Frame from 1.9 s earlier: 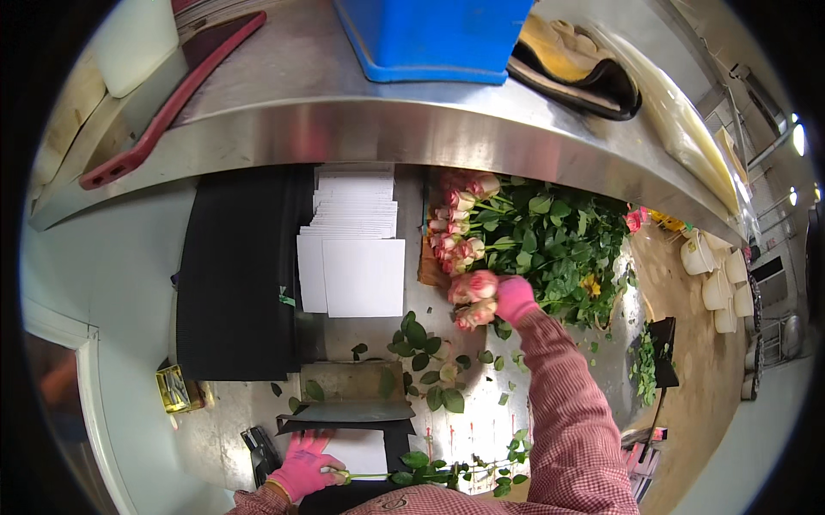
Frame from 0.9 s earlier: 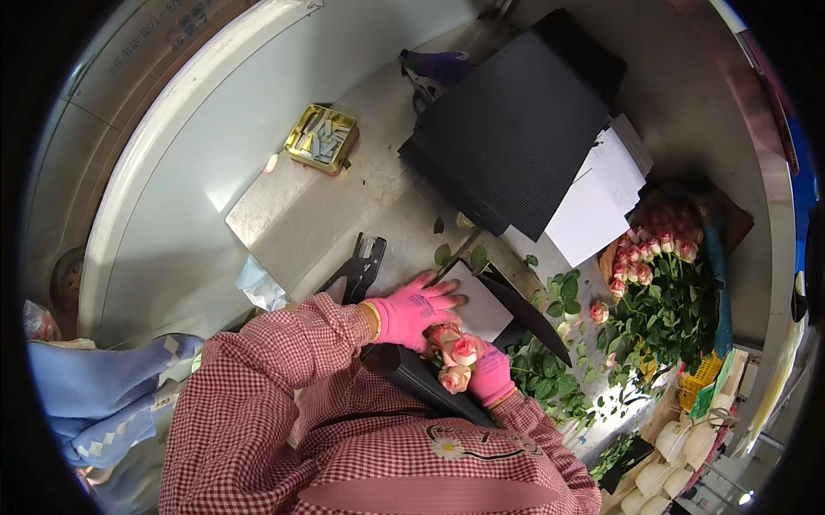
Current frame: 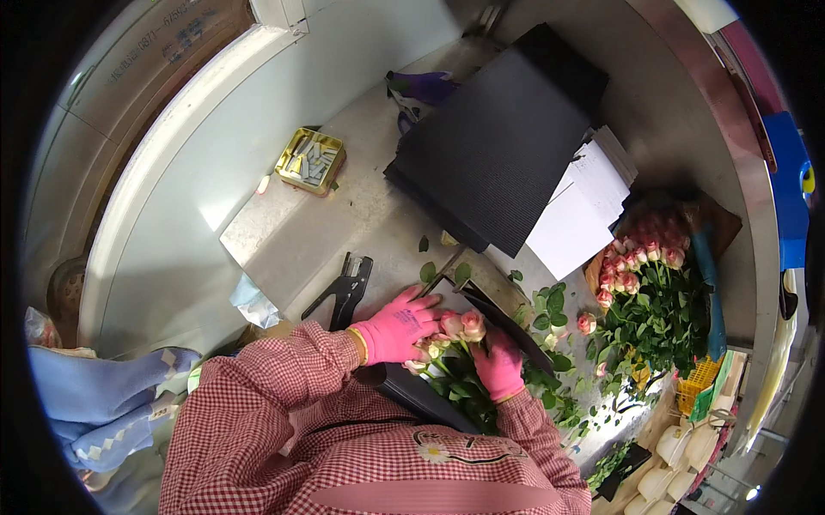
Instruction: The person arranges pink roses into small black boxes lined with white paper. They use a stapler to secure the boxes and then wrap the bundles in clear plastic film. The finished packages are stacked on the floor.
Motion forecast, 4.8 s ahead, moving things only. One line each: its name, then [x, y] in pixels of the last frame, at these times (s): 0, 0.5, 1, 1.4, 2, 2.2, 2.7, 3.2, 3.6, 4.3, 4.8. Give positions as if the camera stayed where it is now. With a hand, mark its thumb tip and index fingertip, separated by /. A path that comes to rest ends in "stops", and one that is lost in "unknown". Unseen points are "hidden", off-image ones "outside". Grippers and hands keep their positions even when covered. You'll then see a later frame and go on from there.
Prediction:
bunch of pink roses: [485, 345] [485, 341] [474, 336] [491, 356] [502, 365] [475, 369] [475, 369] [475, 369] [475, 369] hidden hidden
white paper sheet: [571, 234] [571, 234] [571, 234] [571, 234] [571, 234] [571, 234] [621, 271] [467, 361] [483, 356] stops
bunch of pink roses: hidden hidden hidden hidden hidden hidden hidden hidden hidden [658, 317] [694, 398]
left hand: [426, 355]/[442, 326] [429, 357]/[448, 326] [427, 355]/[445, 329] [430, 344]/[444, 329] [445, 340]/[467, 319] [423, 336]/[434, 325] [412, 321]/[434, 324] [431, 318]/[444, 312] [408, 370]/[443, 354] [400, 366]/[431, 352] [405, 371]/[439, 356]
right hand: [472, 345]/[481, 322] [473, 340]/[480, 315] [479, 324]/[484, 312] [457, 314]/[460, 315] [464, 337]/[463, 334] [600, 271]/[604, 261] [631, 301]/[623, 299] [472, 369]/[475, 380] [598, 339]/[605, 329] [655, 305]/[663, 304] [690, 379]/[698, 363]

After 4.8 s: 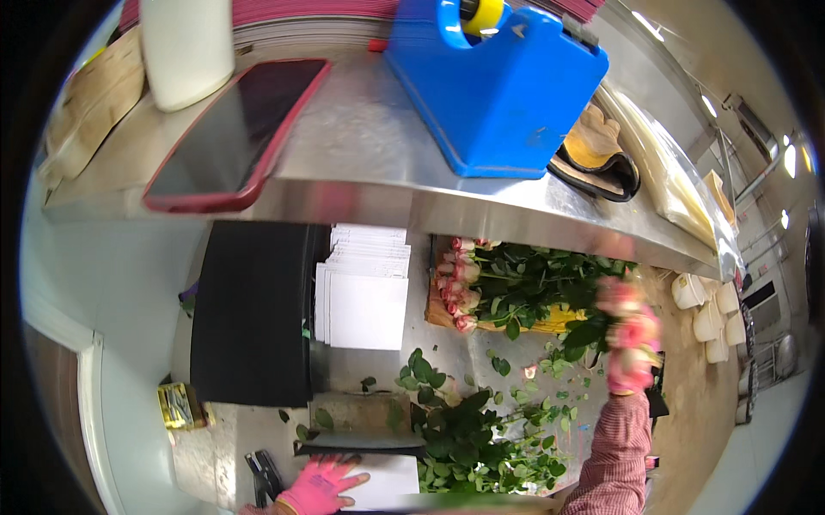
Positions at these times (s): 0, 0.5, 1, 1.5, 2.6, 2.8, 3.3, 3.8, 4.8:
bunch of pink roses: [621, 328] [511, 484] [411, 494] [396, 487] [402, 492] stops
small bunch of pink roses: hidden hidden hidden hidden [477, 338] [498, 305] [632, 353] [384, 479] [382, 458]
left hand: [353, 504]/[367, 478] [354, 497]/[371, 469] [352, 490]/[367, 482] [363, 496]/[372, 470] [357, 499]/[356, 470] [356, 503]/[354, 474] [360, 497]/[362, 468] [362, 490]/[356, 462] [363, 486]/[364, 459]
right hand: [596, 325]/[594, 300] [494, 485]/[479, 467] [393, 508]/[381, 489] [392, 495]/[384, 477] [468, 343]/[474, 336] [489, 300]/[486, 283] [618, 343]/[617, 336] [396, 468]/[384, 453] [404, 459]/[407, 450]

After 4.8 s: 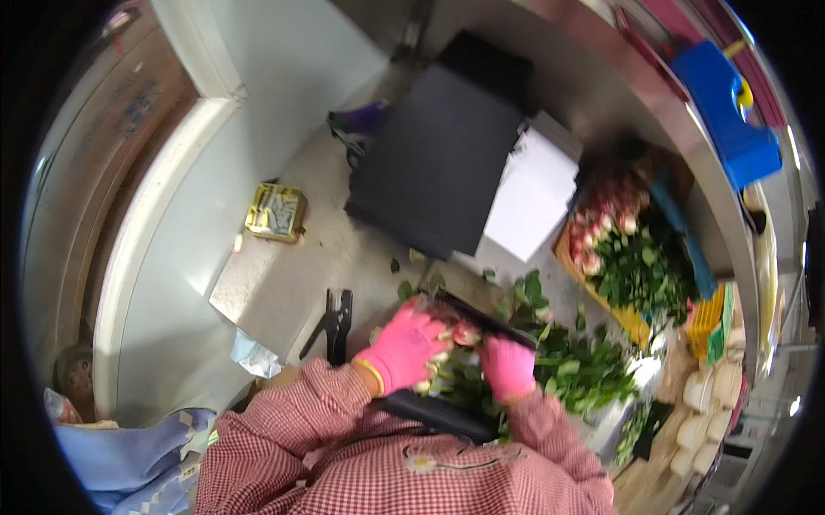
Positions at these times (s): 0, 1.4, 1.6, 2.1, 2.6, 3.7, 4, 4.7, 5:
bunch of pink roses: [464, 384] [439, 381] [444, 381] [455, 388] hidden hidden hidden hidden hidden
white paper sheet: [528, 214] [528, 214] [528, 214] [509, 222] [481, 360] [465, 323] [436, 314] hidden hidden
black corrugated wrapper for rose bundle: [441, 412] [441, 412] [441, 412] [441, 412] [441, 412] [436, 382] [440, 371] [445, 356] [456, 349]
left hand: [432, 369]/[449, 341] [411, 339]/[441, 339] [417, 343]/[444, 340] [409, 352]/[440, 351] [411, 343]/[441, 334] [436, 355]/[461, 335] [398, 345]/[395, 325] [420, 334]/[407, 304] [419, 343]/[417, 308]
right hand: [480, 357]/[489, 350] [436, 377]/[442, 370] [442, 380]/[443, 373] [523, 229]/[539, 238] [503, 395]/[501, 380] [455, 366]/[460, 354] [449, 351]/[458, 344] [463, 331]/[454, 318] [446, 357]/[442, 337]

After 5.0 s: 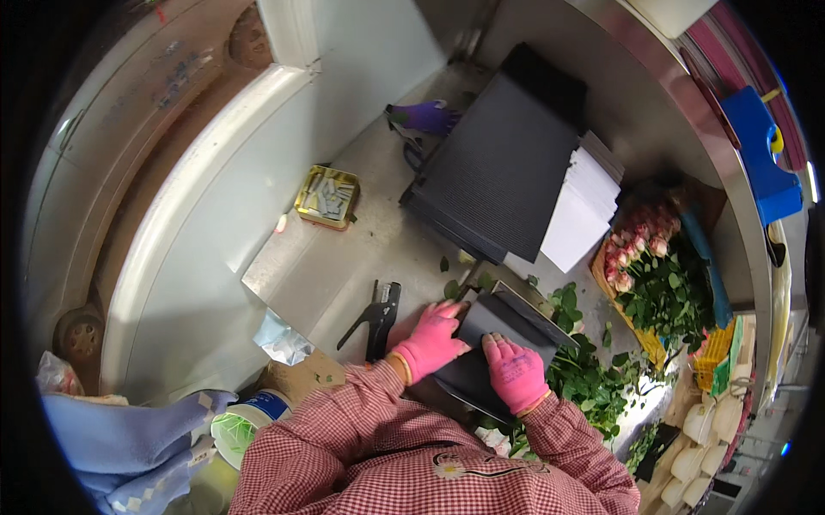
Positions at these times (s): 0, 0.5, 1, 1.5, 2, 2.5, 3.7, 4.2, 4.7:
black corrugated wrapper for rose bundle: [498, 353] [489, 352] [486, 358] [484, 356] [542, 360] [502, 356] [522, 341] [546, 402] [555, 413]
black plier stapler: [379, 319] [379, 319] [415, 333] [406, 334] [530, 347] [523, 396] [506, 440] [577, 500] [613, 403]
left hand: [462, 343]/[464, 308] [406, 342]/[376, 309] [395, 366]/[402, 345] [380, 341]/[396, 319] [504, 399]/[503, 343] [456, 412]/[495, 378] [489, 346]/[496, 317] [533, 371]/[531, 351] [587, 398]/[586, 393]
right hand: [489, 359]/[488, 339] [471, 347]/[474, 311] [468, 346]/[474, 310] [464, 344]/[472, 311] [500, 395]/[538, 343] [528, 417]/[526, 399] [519, 415]/[528, 398] outside/[567, 500] [622, 412]/[615, 393]

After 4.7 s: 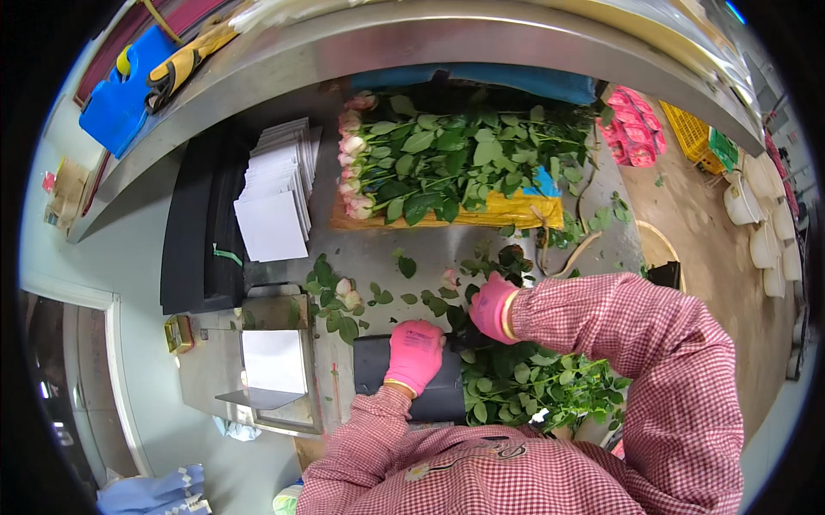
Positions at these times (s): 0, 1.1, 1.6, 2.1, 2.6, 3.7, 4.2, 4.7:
black corrugated wrapper for rose bundle: [409, 379] [413, 394] [406, 384] [411, 379] [415, 353] stops
black plier stapler: [469, 330] [470, 356] [481, 322] [478, 432] [505, 440] [483, 419] [165, 378] hidden
left hand: [441, 341]/[436, 336] [438, 352]/[433, 351] [435, 416]/[442, 393] [436, 428]/[437, 424] [444, 369]/[445, 361] [437, 434]/[438, 420] [189, 361]/[187, 354] [316, 295]/[310, 264]
right hand: [507, 327]/[484, 310] [505, 351]/[479, 334] [509, 346]/[495, 320] [468, 453]/[478, 436] [506, 473]/[494, 459] [485, 446]/[488, 433] [468, 430]/[458, 423] [573, 399]/[564, 396]

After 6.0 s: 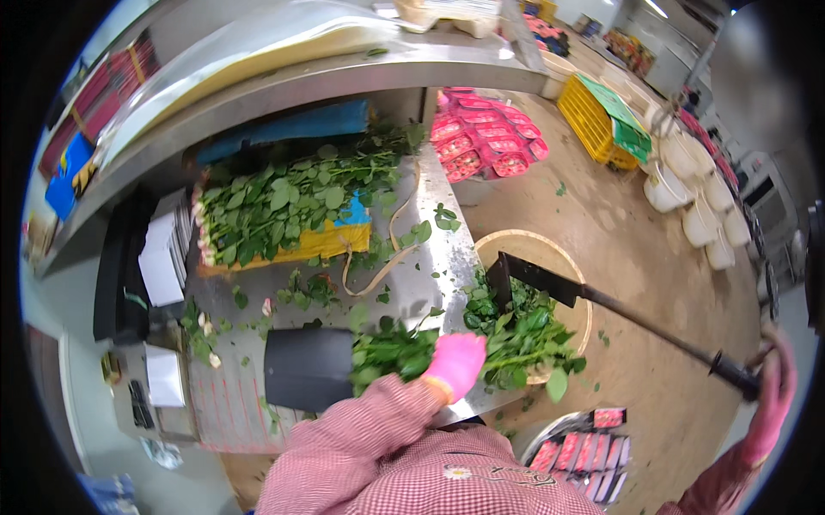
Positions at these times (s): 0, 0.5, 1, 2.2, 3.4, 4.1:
black corrugated wrapper for rose bundle: [312, 368] [348, 346] [327, 365] hidden [304, 378] [282, 363]
long-handled black stem cutter blade: [583, 291] hidden hidden hidden [634, 373] [634, 373]
yellow rubber band: hidden hidden hidden [437, 0] [404, 322] [421, 329]
left hand: [463, 363]/[463, 356] [500, 323]/[497, 311] [479, 323]/[480, 319] [473, 334]/[461, 332] [401, 401]/[417, 349] [423, 350]/[413, 331]

